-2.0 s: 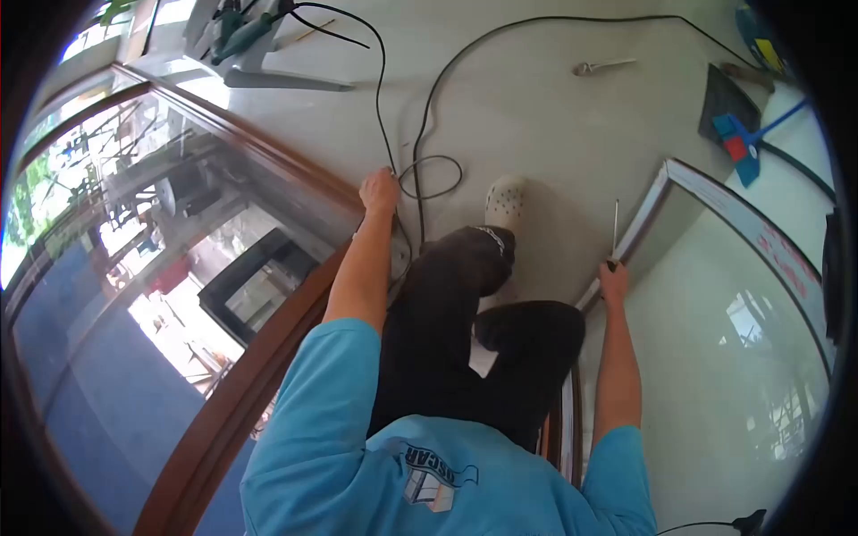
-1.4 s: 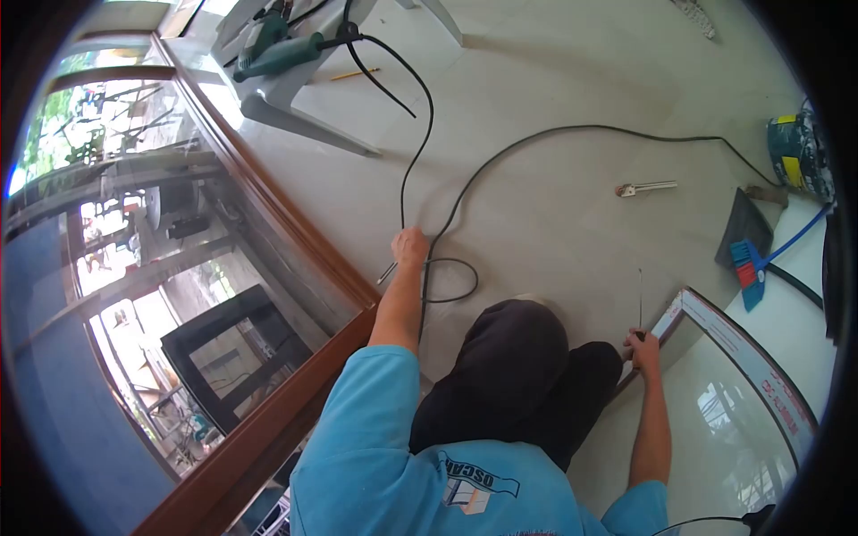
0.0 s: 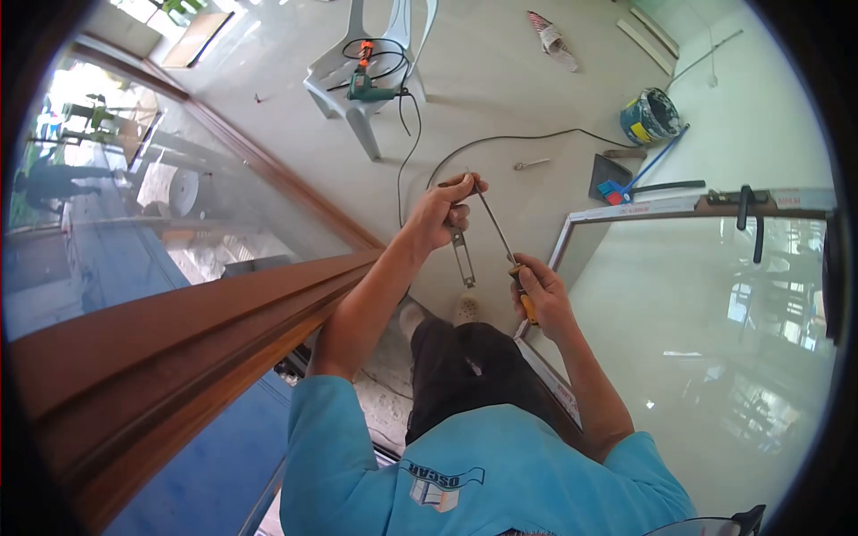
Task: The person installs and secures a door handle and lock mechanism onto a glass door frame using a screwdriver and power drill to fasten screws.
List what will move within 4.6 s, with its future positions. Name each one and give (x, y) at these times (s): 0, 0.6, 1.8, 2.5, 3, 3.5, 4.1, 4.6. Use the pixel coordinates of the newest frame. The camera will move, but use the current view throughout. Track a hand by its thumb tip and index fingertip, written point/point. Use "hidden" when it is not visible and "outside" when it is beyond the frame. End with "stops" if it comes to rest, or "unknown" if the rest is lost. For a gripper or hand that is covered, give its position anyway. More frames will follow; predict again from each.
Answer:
yellow and black screwdriver: (511, 257) (456, 337) (457, 414) (423, 423) (402, 434) (403, 417) (395, 407) (391, 414)
metal lock plate: (460, 251) (419, 392) (350, 394) (341, 402) (332, 360) (322, 333) (309, 318) (305, 318)
left hand: (472, 178)/(479, 184) (402, 313)/(424, 300) (337, 407)/(374, 379) (329, 419)/(353, 383) (342, 371)/(348, 350) (338, 344)/(338, 330) (324, 334)/(321, 329) (331, 335)/(326, 325)
right hand: (524, 268)/(511, 260) (467, 373)/(462, 342) (477, 439)/(472, 421) (443, 445)/(434, 427) (417, 457)/(409, 433) (422, 446)/(409, 418) (420, 434)/(402, 405) (414, 441)/(397, 410)

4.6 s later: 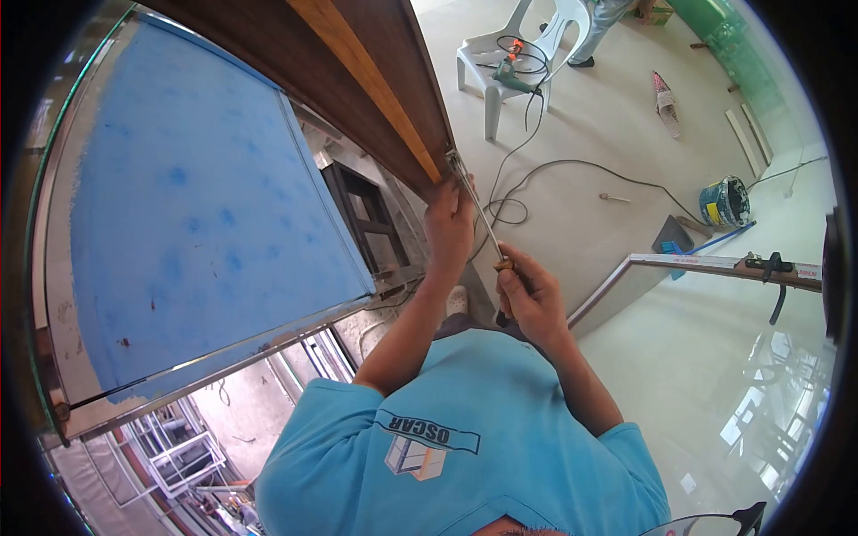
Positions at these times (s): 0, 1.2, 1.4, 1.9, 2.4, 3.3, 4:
metal lock plate: (456, 167) (449, 155) stops
left hand: (469, 186)/(466, 180) (445, 162)/(460, 151) stops
right hand: (504, 273)/(499, 248) (504, 276)/(495, 252) (505, 274)/(499, 249) (498, 284)/(509, 266) (507, 293)/(522, 262) (500, 311)/(521, 288) (512, 302)/(534, 278)

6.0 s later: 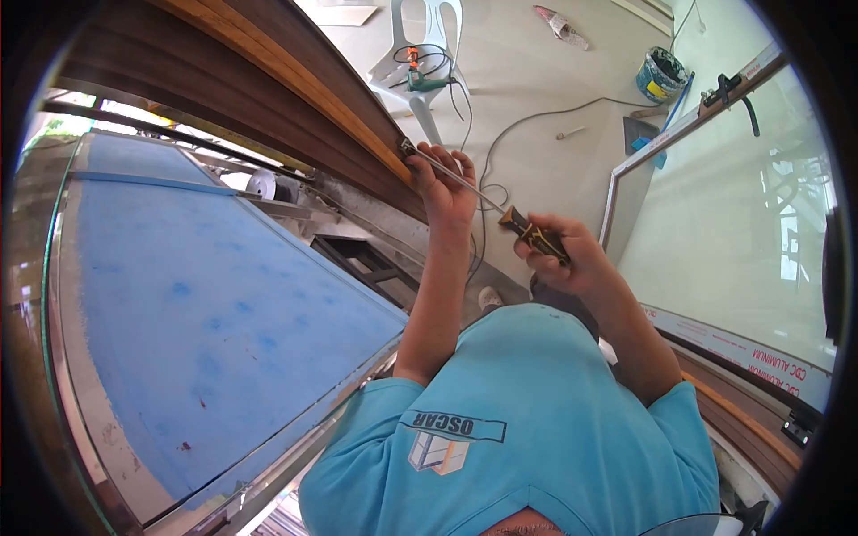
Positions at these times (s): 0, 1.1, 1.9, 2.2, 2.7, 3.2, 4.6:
right hand: (535, 231)/(523, 221) (544, 235)/(545, 215) (534, 238)/(529, 233) (538, 245)/(540, 232) (547, 247)/(548, 230) (554, 238)/(551, 221) (532, 232)/(540, 206)

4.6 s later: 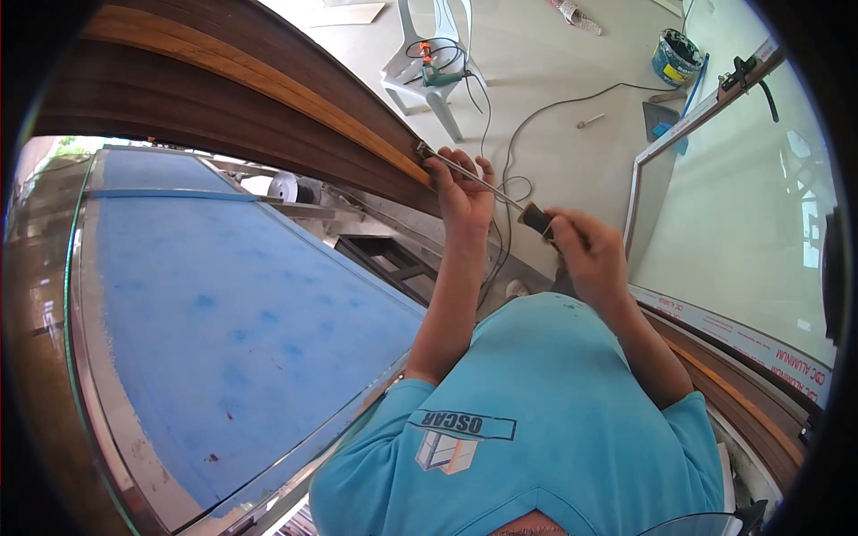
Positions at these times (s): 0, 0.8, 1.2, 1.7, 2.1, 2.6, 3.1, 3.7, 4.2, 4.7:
yellow and black screwdriver: (513, 204) (510, 204) (510, 207) (511, 206) (509, 204) (510, 205) (511, 208) (515, 205) (515, 204) (527, 219)
left hand: (424, 162)/(441, 155) (425, 163)/(439, 156) (425, 162)/(440, 156) (425, 162)/(439, 157) (425, 163)/(440, 156) (425, 163)/(441, 156) (424, 161)/(440, 155) (425, 160)/(441, 156) (424, 161)/(440, 155) (424, 163)/(458, 158)
right hand: (554, 235)/(562, 207) (543, 233)/(545, 212) (546, 228)/(535, 224) (547, 228)/(534, 218) (544, 229)/(532, 219) (541, 220)/(529, 208) (540, 211)/(523, 218) (547, 200)/(523, 216) (540, 207)/(523, 212) (561, 222)/(542, 228)

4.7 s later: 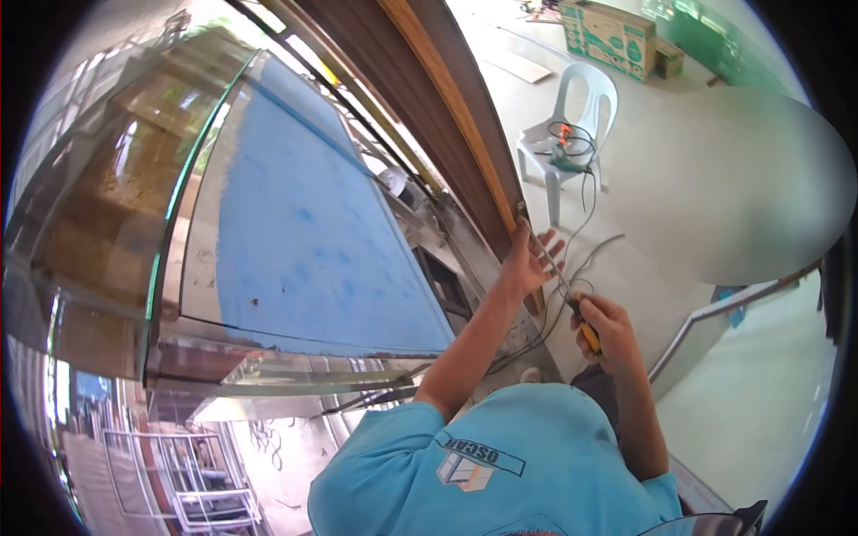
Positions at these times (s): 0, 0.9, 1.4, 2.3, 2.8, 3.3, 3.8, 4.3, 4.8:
yellow and black screwdriver: (567, 289) (667, 255) (567, 234) (548, 245) (555, 245) (534, 290) (508, 279) (543, 282) (547, 270)
green power drill: (567, 163) (567, 163) (567, 163) (557, 156) (577, 160) (660, 188) (630, 284) (617, 305) (620, 306)
left hand: (518, 218)/(544, 229) (580, 271)/(581, 276) (573, 246)/(574, 255) (555, 242)/(558, 247) (563, 247)/(565, 248) (556, 282)/(552, 271) (529, 261)/(523, 262) (533, 254)/(541, 263) (530, 244)/(543, 249)
right hand: (589, 302)/(574, 302) (669, 280)/(665, 263) (612, 238)/(605, 226) (569, 170)/(566, 151) (586, 176)/(583, 162) (664, 214)/(657, 195) (646, 297)/(632, 282) (625, 323)/(620, 302) (630, 323)/(623, 303)

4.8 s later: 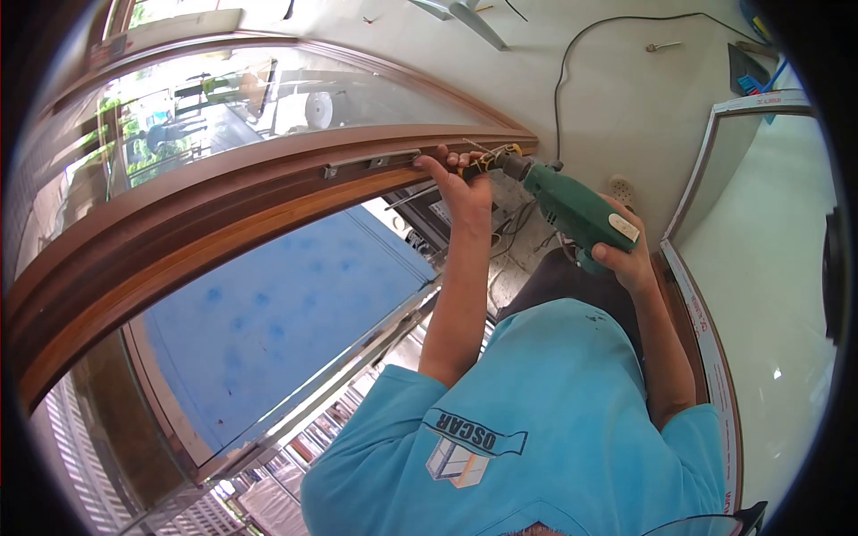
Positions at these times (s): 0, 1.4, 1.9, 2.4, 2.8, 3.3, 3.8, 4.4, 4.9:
yellow and black screwdriver: (459, 177) (451, 194) (436, 194) (428, 194) (431, 186) (430, 194) stops
green power drill: (578, 210) (558, 177) (551, 165) (541, 163) (540, 177) (534, 190) (518, 206) (513, 209) (507, 212)
left hand: (413, 162)/(442, 148) (424, 162)/(431, 173) (414, 157)/(377, 167) (415, 159)/(369, 170) (416, 155)/(367, 170) (413, 159)/(363, 170) (413, 159)/(363, 171) (416, 159)/(369, 171) (415, 159)/(372, 172)
right hand: (595, 250)/(587, 196) (586, 210)/(566, 163) (578, 197)/(558, 153) (567, 190)/(547, 148) (566, 210)/(546, 157) (560, 227)/(544, 166) (536, 246)/(533, 178) (532, 248)/(529, 182) (525, 249)/(523, 184)

